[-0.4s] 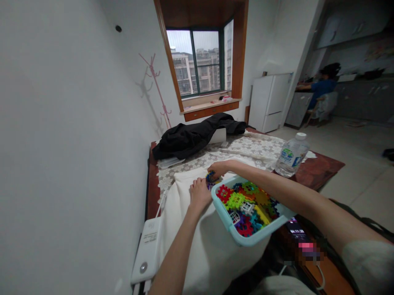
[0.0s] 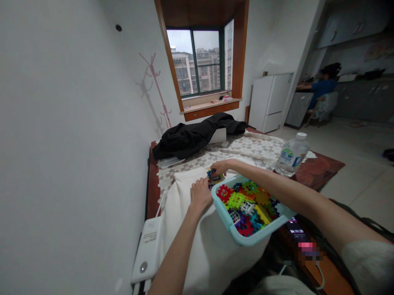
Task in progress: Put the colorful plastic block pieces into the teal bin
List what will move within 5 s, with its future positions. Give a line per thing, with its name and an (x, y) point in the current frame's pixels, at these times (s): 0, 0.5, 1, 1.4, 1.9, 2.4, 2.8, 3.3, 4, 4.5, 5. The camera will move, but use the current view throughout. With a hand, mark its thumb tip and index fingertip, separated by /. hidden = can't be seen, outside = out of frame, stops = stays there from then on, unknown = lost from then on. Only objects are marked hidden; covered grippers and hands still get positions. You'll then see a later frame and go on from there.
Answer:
left hand: (213, 185)/(211, 183) (214, 186)/(212, 184) (215, 188)/(216, 183) (217, 189)/(218, 189) (218, 188)/(220, 185) (218, 188)/(217, 179) (213, 184)/(213, 178) (211, 184)/(205, 177) (215, 185)/(203, 171) (208, 183)/(205, 175) (208, 184)/(206, 177)
right hand: (214, 179)/(214, 176) (215, 178)/(216, 176) (218, 180)/(214, 176) (220, 181)/(216, 176) (217, 173)/(212, 170) (216, 176)/(212, 173) (216, 177)/(211, 176) (211, 178)/(211, 178) (215, 184)/(209, 180) (218, 183)/(206, 178) (218, 178)/(203, 172)

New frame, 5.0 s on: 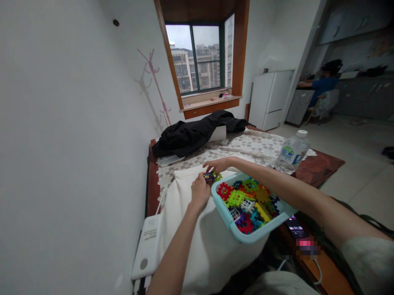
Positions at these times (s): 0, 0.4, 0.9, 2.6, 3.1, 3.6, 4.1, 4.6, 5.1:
bunch of yellow, purple and green block pieces: (211, 176) (210, 176) (209, 175) (207, 161) (205, 156) (245, 182) (251, 187) stops
bunch of orange and light blue block pieces: hidden hidden hidden hidden hidden (218, 177) (214, 170) (236, 192) (236, 192)
left hand: (208, 182)/(206, 175) (209, 182)/(206, 175) (209, 181)/(204, 172) (223, 191)/(225, 188) (222, 193)/(225, 186) (224, 187)/(220, 175) (207, 170)/(213, 165) (224, 187)/(232, 175) (225, 186)/(230, 178)
right hand: (218, 176)/(202, 170) (213, 170)/(204, 165) (212, 178)/(202, 173) (208, 166)/(205, 160) (209, 163)/(201, 155) (251, 183)/(237, 172) (251, 155)/(237, 164) (231, 157)/(229, 160) (228, 184)/(218, 177)

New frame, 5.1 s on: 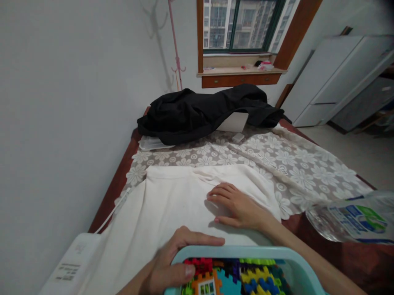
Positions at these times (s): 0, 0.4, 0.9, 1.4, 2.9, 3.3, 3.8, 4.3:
teal plastic bin: (240, 283) (238, 280) (222, 273) (232, 262) outside outside outside (236, 277)
left hand: (196, 273)/(217, 240) (198, 268)/(223, 244) (178, 228)/(187, 221) (177, 206)/(186, 202) (144, 250)/(177, 212) (159, 214)/(181, 223) (165, 226)/(191, 217) (136, 229)/(184, 224)
right hand: (215, 224)/(205, 201) (214, 226)/(203, 195) (243, 178)/(223, 183) (246, 198)/(222, 191) (252, 190)/(220, 193) (261, 216)/(222, 222) (256, 250)/(225, 235) (236, 209)/(222, 201)

